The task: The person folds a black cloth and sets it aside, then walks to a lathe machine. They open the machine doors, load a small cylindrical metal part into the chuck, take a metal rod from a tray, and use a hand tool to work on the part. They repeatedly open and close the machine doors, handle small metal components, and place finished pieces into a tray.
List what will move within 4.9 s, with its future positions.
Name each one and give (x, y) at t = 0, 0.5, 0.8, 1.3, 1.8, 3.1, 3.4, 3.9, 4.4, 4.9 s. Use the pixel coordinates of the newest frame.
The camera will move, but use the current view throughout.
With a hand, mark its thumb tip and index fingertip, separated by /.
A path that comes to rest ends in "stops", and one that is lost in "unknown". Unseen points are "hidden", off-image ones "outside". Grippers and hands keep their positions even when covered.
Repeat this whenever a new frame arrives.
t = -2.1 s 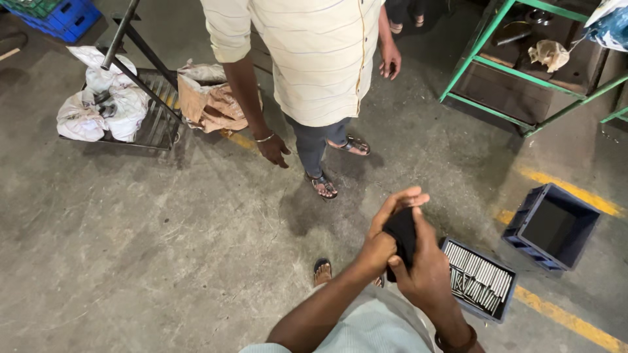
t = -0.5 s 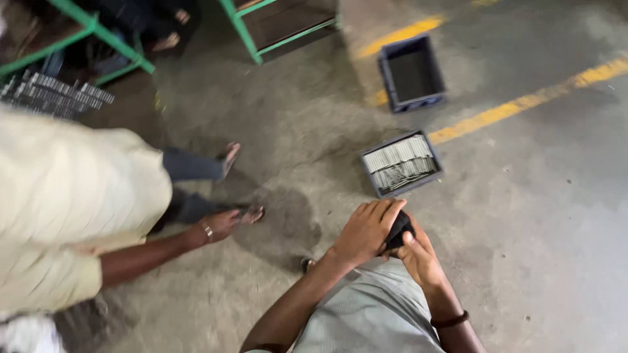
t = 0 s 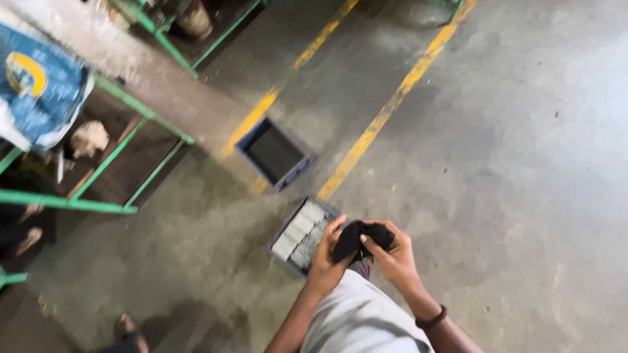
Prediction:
black cloth: (358, 238) (400, 73) outside outside outside outside stops
left hand: (357, 249)/(347, 218) (381, 85)/(370, 83) (340, 45)/(326, 46) (320, 22)/(315, 33) outside outside outside outside outside outside
right hand: (363, 236)/(364, 224) (423, 75)/(422, 61) outside outside outside outside outside outside outside outside

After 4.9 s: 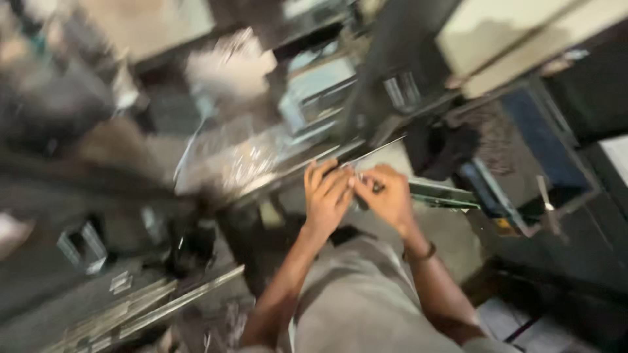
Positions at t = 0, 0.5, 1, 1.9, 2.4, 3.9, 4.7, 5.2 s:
short hollow steel bushing: (353, 175) (313, 187) (180, 299) (154, 253) (150, 252) (154, 274) (155, 275) (148, 272)
steel bar stock: (117, 68) (117, 68) (117, 68) (117, 68) (117, 68) (148, 88) (158, 86) (147, 83)
left hand: (351, 184)/(351, 168) (320, 184)/(313, 175) (185, 281)/(178, 288) (159, 241)/(143, 244) (144, 246)/(137, 239) (144, 263)/(141, 266) (142, 266)/(141, 266) (136, 264)/(130, 258)
right hand: (352, 181)/(357, 172) (521, 83)/(549, 52) (414, 147)/(432, 160) (341, 212)/(343, 211) (234, 213)/(236, 214) (146, 65)/(140, 66) (129, 61)/(117, 61) (128, 58)/(115, 57)

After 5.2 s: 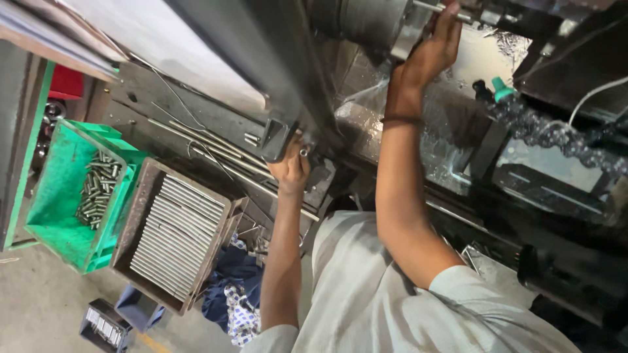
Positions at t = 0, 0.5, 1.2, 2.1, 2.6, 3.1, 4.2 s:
dark sliding lathe door with paper sheets: (206, 54) (232, 106) (488, 131) (457, 121) stops
short hollow steel bushing: (303, 153) (334, 155) (487, 243) (496, 204) (494, 260) (491, 326) outside
left hand: (302, 141)/(304, 134) (334, 156)/(338, 144) (486, 244)/(499, 241) (491, 205)/(499, 201) unknown
right hand: outside (424, 15)/(419, 24) outside (533, 301)/(547, 301) outside outside outside

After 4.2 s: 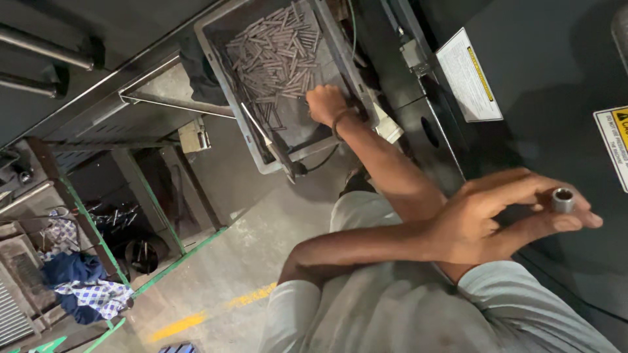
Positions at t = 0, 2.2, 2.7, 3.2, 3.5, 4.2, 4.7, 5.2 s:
short hollow steel bushing: (562, 200) outside outside outside (574, 101) outside outside outside
dark sliding lathe door with window: (594, 108) outside outside stops
left hand: (560, 225)/(566, 206) outside outside outside (582, 96)/(592, 80) outside outside outside

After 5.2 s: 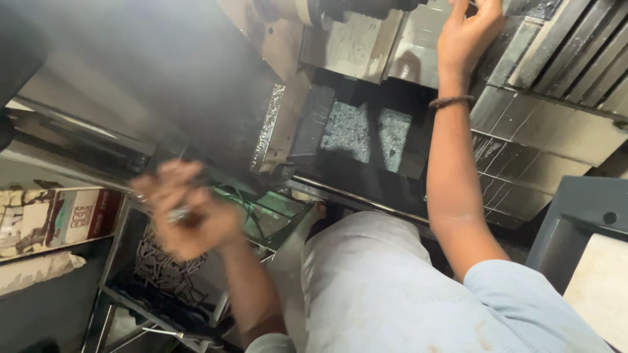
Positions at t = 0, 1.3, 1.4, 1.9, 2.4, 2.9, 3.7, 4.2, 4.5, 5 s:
short hollow steel bushing: (178, 214) (299, 264) (339, 280) (514, 323) (556, 344) outside outside outside outside outside
dark sliding lathe door with window: (137, 88) (216, 76) (244, 78) (354, 95) (360, 107) stops
small machined metal pin: hidden (306, 308) outside outside outside outside outside outside hidden hidden
hand tool with dark handle and thin metal blade: hidden hidden hidden hidden hidden (169, 335) outside outside outside outside
left hand: (186, 181)/(182, 176) (326, 259)/(317, 248) (369, 278)/(351, 261) (551, 342)/(557, 331) outside (238, 352)/(244, 342) outside outside outside outside

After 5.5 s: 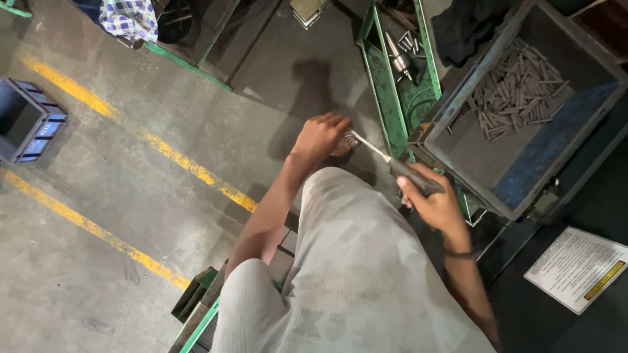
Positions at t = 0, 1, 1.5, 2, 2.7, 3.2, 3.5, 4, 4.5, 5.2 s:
short hollow steel bushing: hidden hidden hidden (442, 77) (416, 349) outside outside outside outside outside
hand tool with dark handle and thin metal blade: (391, 161) (384, 152) (397, 163) (475, 156) hidden hidden hidden hidden hidden hidden
thin steel gauge rod: hidden hidden hidden hidden hidden outside outside outside outside (259, 341)
left hand: (349, 141)/(345, 124) (334, 132)/(333, 126) (338, 129)/(352, 116) (443, 93)/(448, 87) outside outside outside outside outside outside
right hand: (401, 183)/(398, 179) (397, 170)/(394, 167) (400, 186)/(402, 177) (447, 170)/(473, 170) (264, 330)/(256, 321) (269, 344)/(270, 331) outside outside outside (271, 330)/(260, 336)

